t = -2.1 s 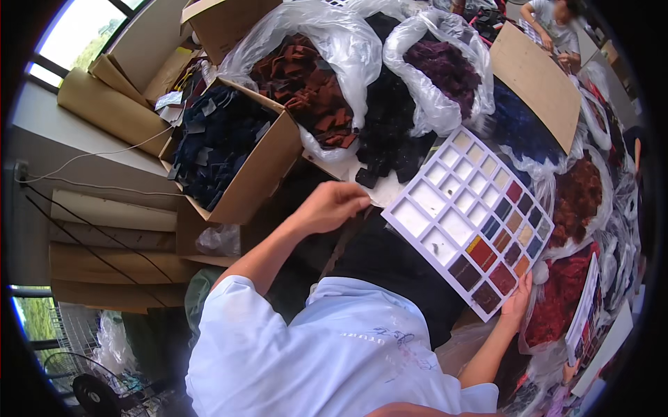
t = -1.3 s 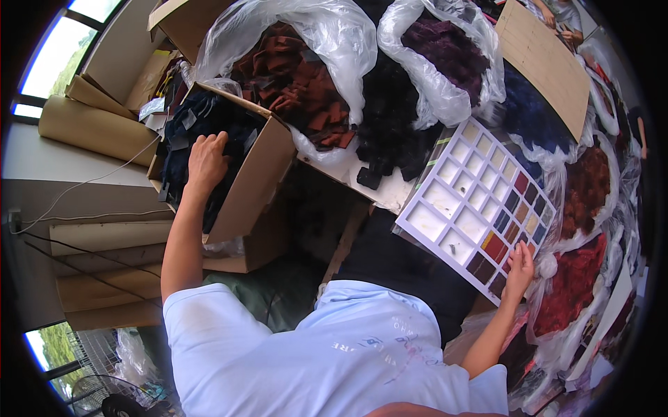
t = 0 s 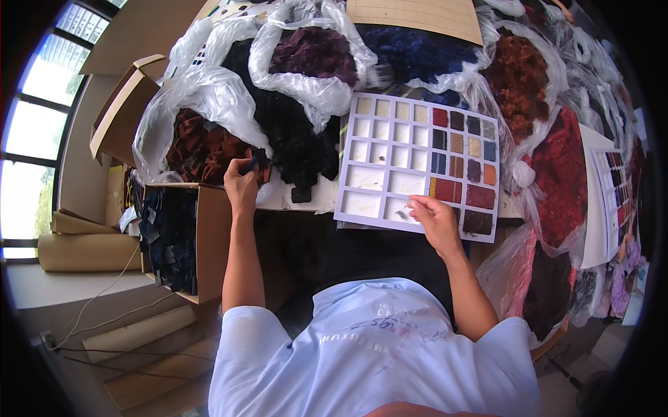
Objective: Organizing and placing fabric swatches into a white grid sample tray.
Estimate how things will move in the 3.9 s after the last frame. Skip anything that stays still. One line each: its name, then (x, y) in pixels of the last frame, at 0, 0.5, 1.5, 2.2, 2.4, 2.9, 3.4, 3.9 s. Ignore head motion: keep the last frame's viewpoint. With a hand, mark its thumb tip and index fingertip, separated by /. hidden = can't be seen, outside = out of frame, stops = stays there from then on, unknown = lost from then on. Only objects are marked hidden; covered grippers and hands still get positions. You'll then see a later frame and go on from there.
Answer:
navy fabric swatch: (247, 166) (372, 159) (385, 106) (391, 114) (391, 107) stops
rust brown fabric swatch: (260, 158) (402, 163) (403, 111) (408, 112) (414, 115) (412, 112) (410, 110) (408, 107)
black furry swatch: hidden hidden hidden hidden hidden hidden (280, 159) (348, 139)
purple furry swatch: hidden hidden hidden hidden hidden hidden (366, 87) (496, 168)
left hand: (255, 165)/(253, 163) (361, 169)/(372, 157) (373, 123)/(380, 112) (390, 125)/(392, 119) (386, 127)/(387, 122) (271, 149)/(267, 147) (278, 161)/(273, 156) (342, 145)/(339, 141)
right hand: (415, 204)/(410, 198) (403, 162)/(397, 158) (403, 125)/(399, 118) (419, 128)/(408, 122) (422, 135)/(417, 125) (367, 94)/(370, 89) (360, 94)/(364, 94) (496, 179)/(496, 183)

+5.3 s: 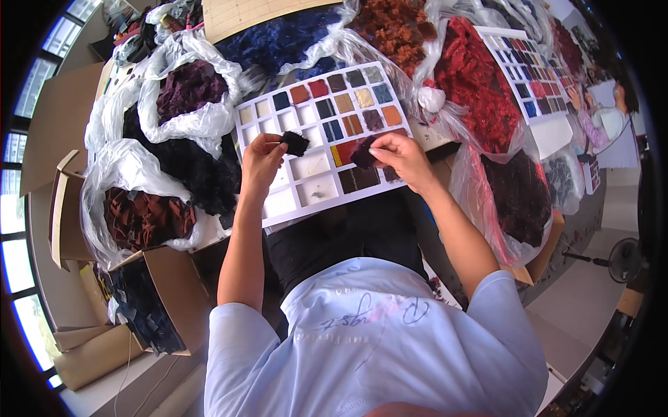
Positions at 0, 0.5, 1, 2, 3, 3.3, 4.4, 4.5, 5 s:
black furry swatch: (294, 144) (297, 127) (295, 124) (294, 118) stops
purple furry swatch: (364, 154) (319, 123) (315, 123) (313, 113) stops
blue furry swatch: hidden hidden hidden (297, 56) (298, 74) (395, 122) (321, 156) (299, 151) (307, 147)
orange-brown furry swatch: hidden hidden hidden hidden (424, 62) (462, 153) (390, 165) (353, 151) (321, 141)
left hand: (285, 144)/(284, 141) (292, 123)/(294, 119) (297, 137)/(298, 127) (300, 58)/(298, 56) (297, 83)/(286, 71) (385, 124)/(379, 114) (310, 159)/(310, 150) (288, 150)/(288, 144) (302, 142)/(303, 138)
right hand: (374, 152)/(371, 149) (322, 117)/(320, 111) (326, 129)/(321, 127) (397, 63)/(398, 61) (434, 73)/(430, 66) (469, 169)/(467, 164) (394, 164)/(391, 155) (356, 150)/(350, 142) (328, 139)/(325, 137)

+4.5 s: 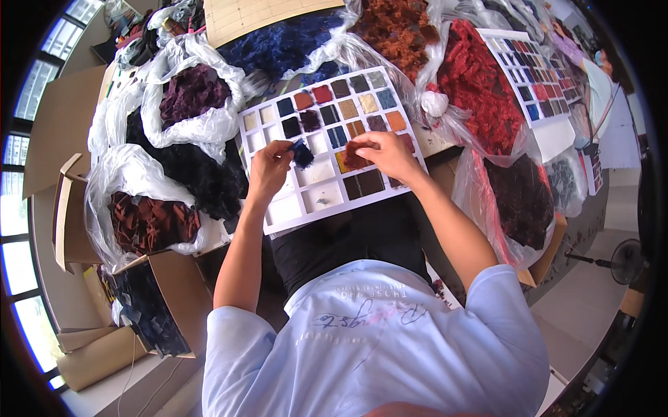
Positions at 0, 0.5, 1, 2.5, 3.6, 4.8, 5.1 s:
orange-brown furry swatch: (356, 155) (323, 144) (323, 135) (319, 139) stops
large red furry swatch: hidden hidden hidden hidden (467, 91) (431, 218) (425, 220)
left hand: (291, 153)/(291, 147) (305, 145)/(306, 141) (290, 152)/(289, 149) (345, 178)/(341, 175) (395, 169)/(392, 166) (427, 215)/(428, 209) (423, 219)/(422, 213)
right hand: (359, 153)/(352, 145) (330, 141)/(328, 140) (316, 147)/(315, 143) (468, 63)/(477, 59) (471, 107)/(476, 108) (501, 178)/(503, 182) (483, 164)/(489, 167)

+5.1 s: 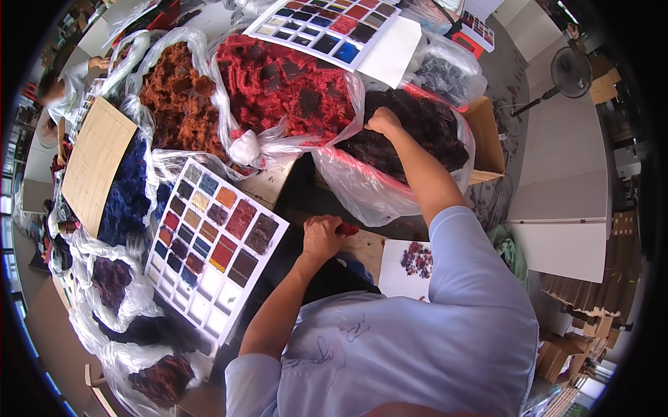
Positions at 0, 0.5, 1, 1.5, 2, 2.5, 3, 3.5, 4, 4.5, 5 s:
white grid sample tray: (212, 250) (212, 250) (212, 250) (212, 250) (212, 250) (212, 250) (212, 250) (212, 250) (213, 263) (227, 260) (270, 186)
large red furry swatch: (347, 229) (347, 229) (342, 218) (283, 244) (230, 262) (247, 252) (250, 252) (255, 263) (256, 251) stops
large dark brown furry swatch: hidden (411, 134) (416, 236) (361, 217) (250, 285) (256, 286) (259, 286) (265, 289) (269, 275) stops
left hand: (343, 231)/(338, 227) (344, 236)/(338, 232) (340, 231)/(331, 227) (263, 264)/(251, 255) (214, 287)/(216, 288) (230, 282)/(227, 287) (237, 285)/(231, 277) (252, 302)/(235, 284) (223, 312)/(214, 311) (252, 323)/(247, 319) (242, 302)/(245, 298)
right hand: (366, 126)/(375, 121) (406, 131)/(409, 130) (424, 245)/(426, 240) (371, 230)/(372, 222) (257, 288)/(259, 286) (265, 281)/(259, 279) (261, 282)/(251, 279) (264, 285)/(241, 272) (276, 266)/(273, 258) (292, 252)/(289, 253) (358, 184)/(343, 158)

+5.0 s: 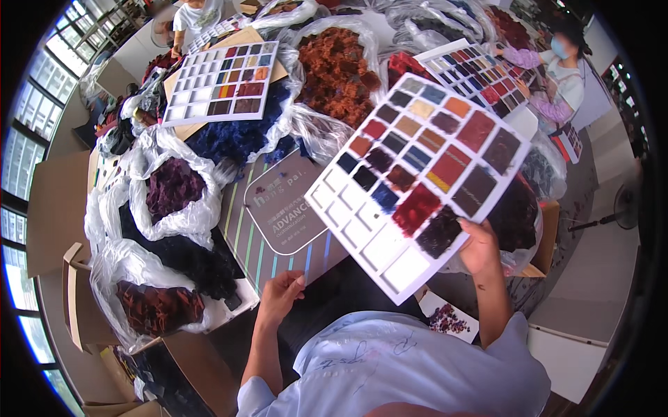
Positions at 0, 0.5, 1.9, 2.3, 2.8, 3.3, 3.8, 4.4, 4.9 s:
white grid sample tray: (420, 182) (504, 99) (519, 66) stops
white grid sample tray: (221, 83) (221, 83) (316, 224) (321, 229) (343, 215) (331, 222) (317, 229) (310, 233) (310, 233)
navy fabric swatch: hidden hidden hidden hidden hidden hidden (200, 289) (233, 289) (270, 233)
rust brown fabric swatch: hidden hidden hidden hidden hidden hidden hidden (238, 273) (304, 219)
left hand: (303, 274)/(304, 273) (247, 127)/(249, 129) (342, 309)/(345, 306) (295, 319)/(299, 318) (187, 368)/(181, 366) (172, 360)/(165, 352) (203, 293)/(201, 292) (240, 286)/(237, 281) (270, 240)/(271, 226)
right hand: (464, 219)/(459, 195) (542, 132)/(536, 132) (406, 170)/(393, 167) (373, 125)/(369, 125) (379, 149)/(376, 145) (370, 179)/(366, 177) (364, 213)/(358, 214) (297, 252)/(303, 261) (309, 211)/(308, 213)

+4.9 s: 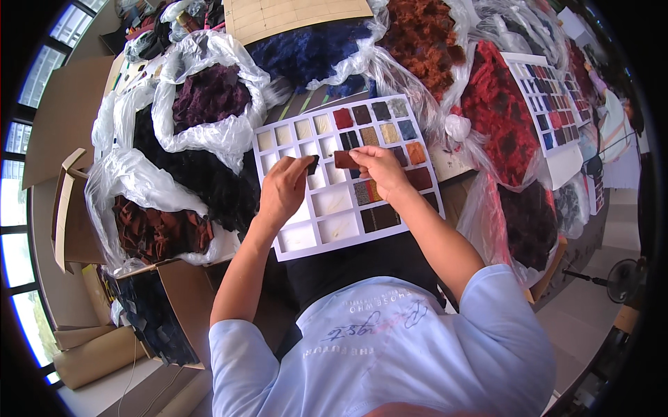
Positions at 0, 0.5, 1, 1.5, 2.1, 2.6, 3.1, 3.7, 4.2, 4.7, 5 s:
navy fabric swatch: (312, 164) (304, 124) stops
rust brown fabric swatch: (347, 160) (322, 117) (321, 122) (319, 126) (325, 125) stops
black furry swatch: hidden hidden hidden hidden hidden hidden (277, 213) (258, 203) (229, 180) (302, 161) (304, 149)
purple furry swatch: hidden hidden hidden hidden hidden hidden (265, 75) (461, 156) (465, 288) (383, 163) (323, 146)
left hand: (304, 172)/(310, 157) (297, 143)/(299, 137) (304, 146)/(304, 138) (319, 137)/(315, 133) (321, 161)/(319, 148) (278, 205)/(261, 189) (281, 216)/(273, 208) (262, 209)/(257, 206) (234, 186)/(233, 185) (298, 162)/(293, 150) (300, 151)/(297, 139)
right hand: (351, 153)/(348, 155) (326, 129)/(331, 128) (330, 135)/(327, 126) (342, 132)/(334, 124) (342, 131)/(331, 126) (283, 103)/(284, 98) (260, 73)/(269, 75) (468, 163)/(473, 167) (470, 293)/(473, 291) (398, 171)/(401, 166) (340, 143)/(340, 142)

